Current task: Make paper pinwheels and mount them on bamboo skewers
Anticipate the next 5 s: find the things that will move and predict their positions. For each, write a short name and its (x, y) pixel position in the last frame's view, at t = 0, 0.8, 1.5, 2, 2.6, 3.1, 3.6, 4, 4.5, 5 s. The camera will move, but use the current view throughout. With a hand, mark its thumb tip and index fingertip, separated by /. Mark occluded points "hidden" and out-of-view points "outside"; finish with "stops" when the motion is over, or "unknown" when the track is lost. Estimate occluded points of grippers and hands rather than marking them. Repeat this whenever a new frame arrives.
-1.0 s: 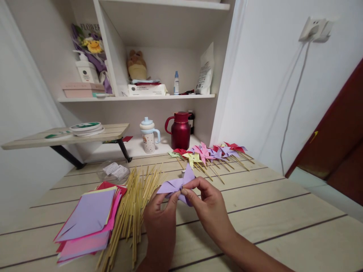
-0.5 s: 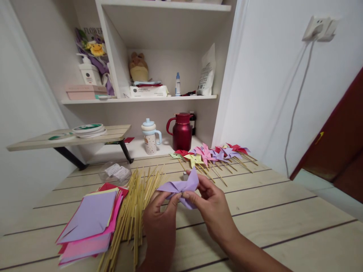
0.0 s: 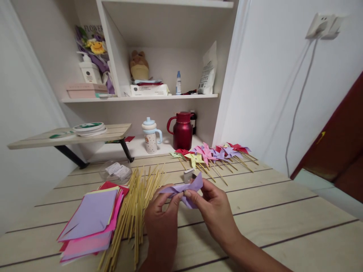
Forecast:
lavender paper pinwheel: (183, 190) (186, 190) (186, 191) (185, 189) (191, 205) (192, 207) (193, 211) (196, 213) (190, 198) (191, 198)
left hand: (179, 194)/(179, 191) (181, 193)/(181, 192) (179, 192)/(179, 191) (179, 191)/(178, 193) (179, 204)/(188, 203) (180, 207)/(187, 205) (177, 209)/(187, 205) (176, 209)/(187, 206) (176, 199)/(183, 199) (183, 201)/(185, 202)
right hand: (186, 192)/(185, 187) (187, 191)/(188, 188) (186, 189)/(187, 188) (186, 189)/(187, 188) (194, 195)/(190, 191) (197, 198)/(192, 201) (200, 199)/(193, 202) (200, 200)/(191, 202) (192, 195)/(190, 198) (191, 193)/(194, 187)

